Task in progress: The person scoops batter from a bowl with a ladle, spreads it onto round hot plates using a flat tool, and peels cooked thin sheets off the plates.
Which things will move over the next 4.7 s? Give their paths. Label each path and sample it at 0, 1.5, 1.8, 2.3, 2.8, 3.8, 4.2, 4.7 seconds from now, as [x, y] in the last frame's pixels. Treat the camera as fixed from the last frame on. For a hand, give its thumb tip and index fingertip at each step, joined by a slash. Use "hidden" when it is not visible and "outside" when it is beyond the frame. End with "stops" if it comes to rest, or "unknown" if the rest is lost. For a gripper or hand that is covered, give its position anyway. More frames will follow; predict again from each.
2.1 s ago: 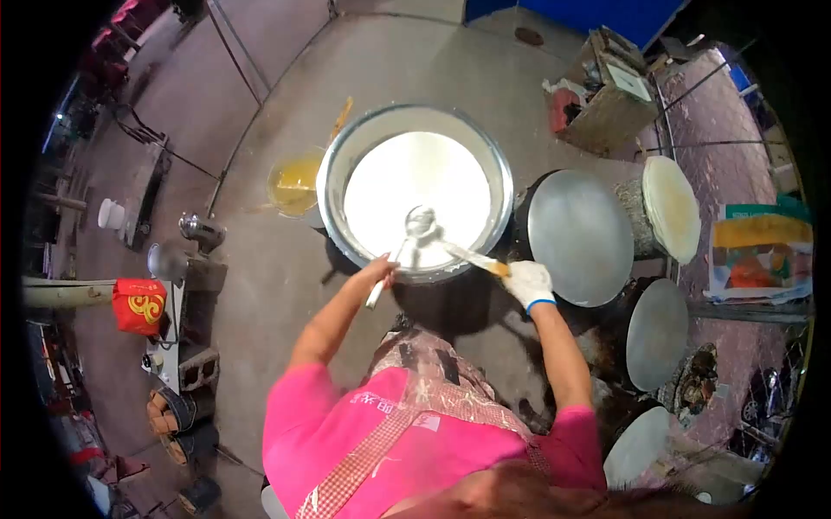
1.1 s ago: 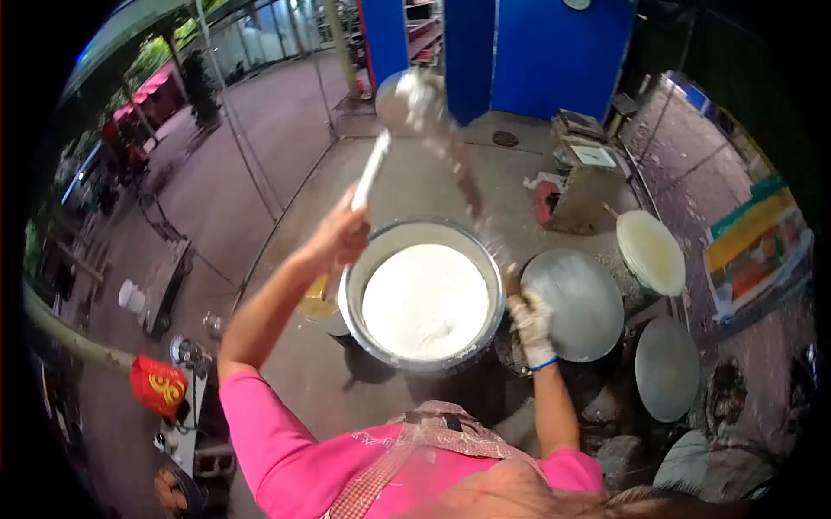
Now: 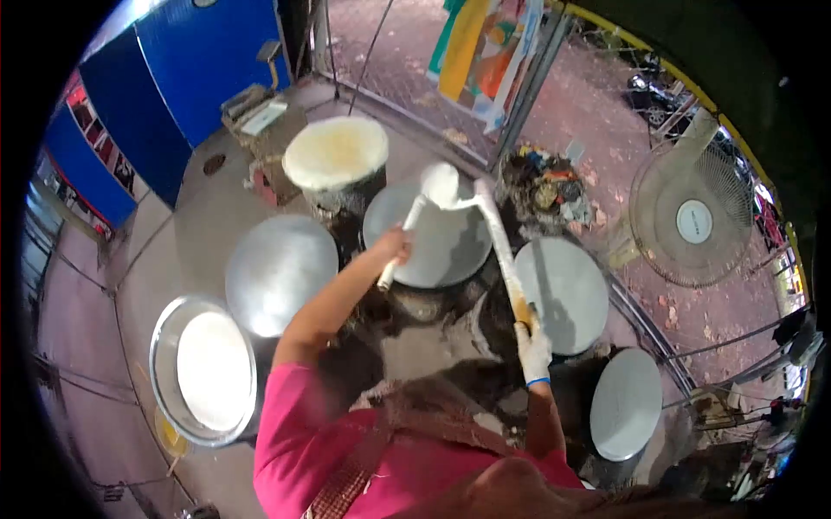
metal ladle with white handle: [418, 211] [342, 267] [344, 268] [340, 319] [333, 340] [320, 375] [299, 381] [287, 389]
long flat wooden spreader: [504, 257] [424, 222] [443, 212] [439, 226] [443, 203] [406, 217] [491, 287] [433, 285]
left hand: [413, 231]/[410, 232] [333, 306]/[330, 282] [338, 311]/[332, 291] [345, 345]/[337, 336] [343, 364]/[335, 354] [335, 404]/[323, 391] [304, 412]/[300, 400] [287, 435]/[286, 411]
right hand: [519, 325]/[532, 314] [437, 262]/[437, 263] [462, 250]/[461, 252] [479, 252]/[479, 256] [479, 214]/[477, 219] [458, 218]/[459, 222] [538, 339]/[542, 340] [433, 330]/[437, 330]

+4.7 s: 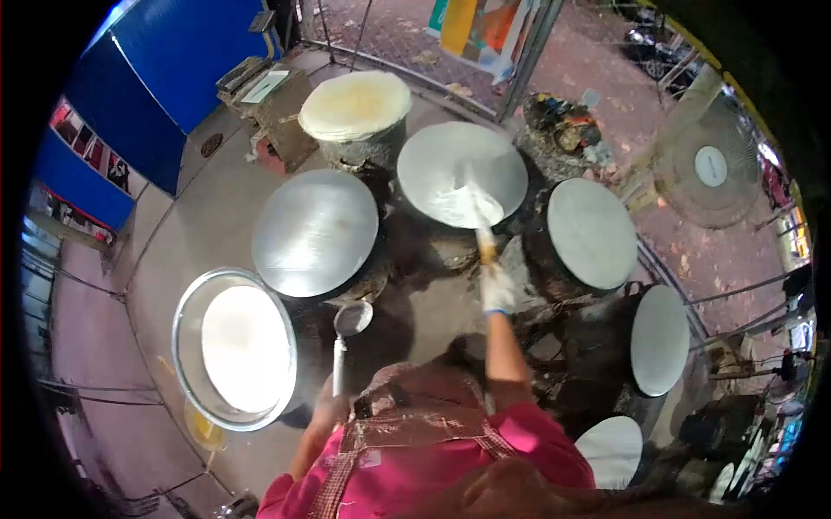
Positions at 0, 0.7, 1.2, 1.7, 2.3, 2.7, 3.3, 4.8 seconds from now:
metal ladle with white handle: [340, 348] [354, 324] [376, 306] [378, 309] [354, 297] [373, 243] [429, 202] [254, 404]
long flat wooden spreader: [482, 223] [505, 210] [504, 191] [513, 162] [512, 191] [516, 175] [474, 211] [273, 383]
left hand: [346, 399]/[340, 373] [354, 376]/[357, 359] [364, 352]/[370, 347] [378, 344]/[378, 348] [352, 330]/[353, 337] [370, 274]/[366, 280] [433, 217]/[426, 224] [251, 401]/[252, 408]
right hand: [486, 268]/[489, 269] [516, 248]/[517, 251] [510, 236]/[513, 241] [515, 193]/[513, 201] [521, 221]/[520, 218] [532, 210]/[533, 209] [497, 262]/[502, 257] [298, 386]/[310, 373]

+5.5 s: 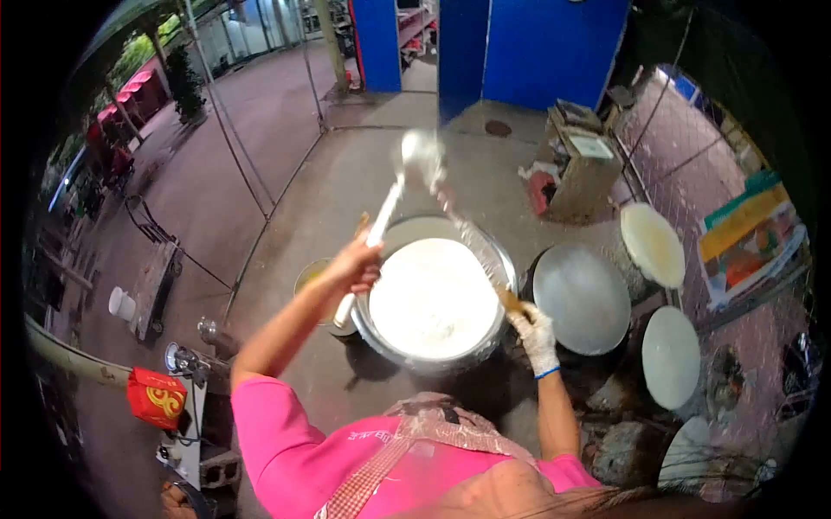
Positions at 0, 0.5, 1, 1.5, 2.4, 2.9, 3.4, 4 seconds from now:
metal ladle with white handle: [392, 201] [464, 299] [605, 277] [607, 255] [508, 303] [486, 316] [468, 344] [456, 362]
long flat wooden spreader: [479, 253] [505, 341] [641, 343] [613, 316] [601, 295] [608, 301] [619, 283] [590, 306]
left hand: [385, 246]/[384, 235] [456, 304]/[447, 314] [596, 298]/[590, 296] [585, 279]/[598, 258] [485, 334]/[491, 308] [478, 355]/[470, 329] [469, 384]/[461, 366] [466, 400]/[457, 382]
right hand: [512, 314]/[514, 305] [526, 384]/[528, 385] [633, 402]/[638, 398] [607, 353]/[609, 353] [594, 332]/[589, 333] [618, 338]/[615, 338] [630, 311]/[627, 314] [621, 336]/[618, 339]

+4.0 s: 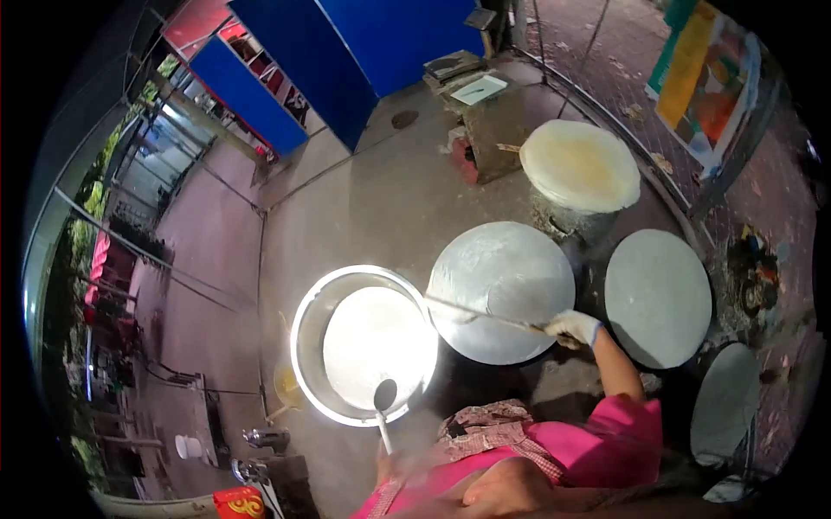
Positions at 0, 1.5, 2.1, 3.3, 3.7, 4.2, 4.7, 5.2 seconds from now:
metal ladle with white handle: [382, 422] [340, 450] [347, 454] [389, 439] [368, 436] [374, 424] [436, 357] [420, 394]
long flat wooden spreader: [491, 317] [471, 381] [505, 369] [568, 277] [531, 326] [514, 316] [539, 349] [485, 352]
left hand: [402, 453]/[392, 438] [350, 479]/[344, 462] [361, 484]/[358, 473] [397, 470]/[395, 471] [372, 458]/[368, 466] [373, 445]/[367, 455] [448, 368]/[443, 375] [413, 404]/[398, 421]
right hand: [549, 332]/[550, 335] [481, 424]/[492, 416] [503, 405]/[513, 398] [574, 316]/[573, 323] [531, 378]/[531, 374] [548, 356]/[553, 352] [549, 402]/[557, 396] [496, 436]/[508, 431]

